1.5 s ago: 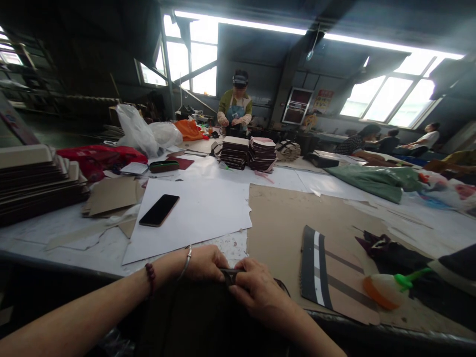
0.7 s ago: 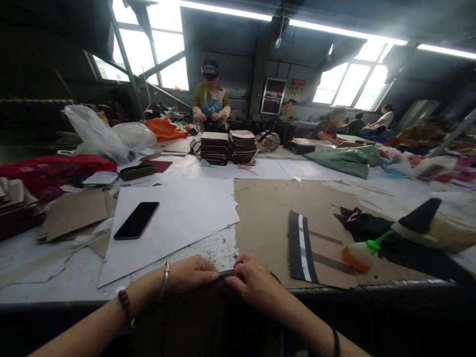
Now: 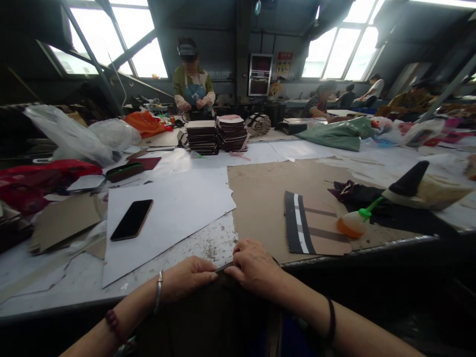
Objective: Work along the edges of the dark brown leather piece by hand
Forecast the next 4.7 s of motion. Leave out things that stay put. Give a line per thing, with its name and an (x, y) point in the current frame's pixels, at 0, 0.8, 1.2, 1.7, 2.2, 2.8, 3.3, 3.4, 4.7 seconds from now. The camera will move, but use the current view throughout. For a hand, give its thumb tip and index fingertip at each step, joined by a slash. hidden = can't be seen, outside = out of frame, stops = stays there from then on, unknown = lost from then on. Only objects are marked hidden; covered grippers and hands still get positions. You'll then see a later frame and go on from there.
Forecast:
dark brown leather piece: (212, 317) (211, 325) (212, 326) (217, 331) (219, 327) (220, 327) (220, 325) (220, 325) (235, 326)
left hand: (222, 279)/(217, 292) (221, 287)/(218, 292) (218, 288)/(216, 294) (224, 291)/(224, 296) (226, 291)/(226, 295) (228, 291)/(233, 293) (229, 291)/(238, 289) (230, 291)/(239, 289) (242, 284)/(244, 292)
right hand: (227, 270)/(236, 269) (225, 292)/(231, 287) (227, 291)/(232, 288) (239, 275)/(247, 274) (240, 271)/(248, 272) (240, 270)/(248, 273) (241, 269)/(250, 272) (241, 270)/(250, 271) (254, 280)/(258, 283)

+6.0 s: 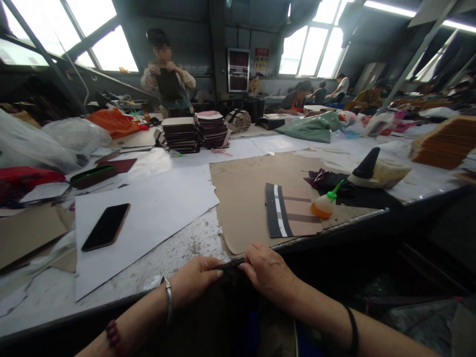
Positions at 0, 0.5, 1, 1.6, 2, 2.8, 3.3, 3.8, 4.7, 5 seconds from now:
dark brown leather piece: (222, 314) (227, 313) (226, 309) (227, 308) (226, 308) (237, 330) (228, 326) (224, 326) (226, 328) (222, 330)
left hand: (227, 278)/(235, 277) (226, 274)/(232, 274) (223, 270)/(228, 269) (223, 269)/(229, 268) (219, 269)/(226, 268) (220, 303)/(226, 313) (222, 296)/(230, 301) (216, 294)/(224, 300) (219, 297)/(227, 303) (220, 295)/(228, 302)
right hand: (246, 264)/(247, 264) (246, 269)/(249, 261) (254, 267)/(249, 262) (255, 269)/(249, 268) (254, 270)/(250, 273) (256, 277)/(251, 280) (246, 274)/(239, 266) (242, 269)/(244, 271) (243, 274)/(245, 277) (240, 271)/(244, 269)

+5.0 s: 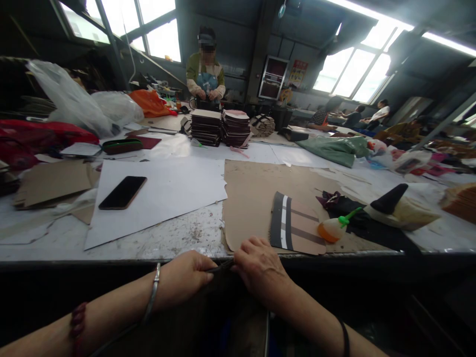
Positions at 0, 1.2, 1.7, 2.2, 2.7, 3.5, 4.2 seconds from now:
dark brown leather piece: (208, 315) hidden hidden (236, 291) (215, 306) (213, 307) (204, 313)

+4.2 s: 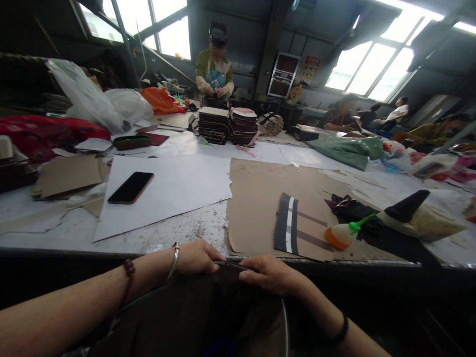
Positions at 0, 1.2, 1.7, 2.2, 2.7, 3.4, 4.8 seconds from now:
dark brown leather piece: (205, 313) (194, 314) (210, 301) (224, 290) (196, 327) (199, 328) (193, 351)
left hand: (217, 272)/(231, 273) (216, 274)/(218, 282) unknown
right hand: (242, 278)/(245, 283) (228, 267)/(234, 273) unknown

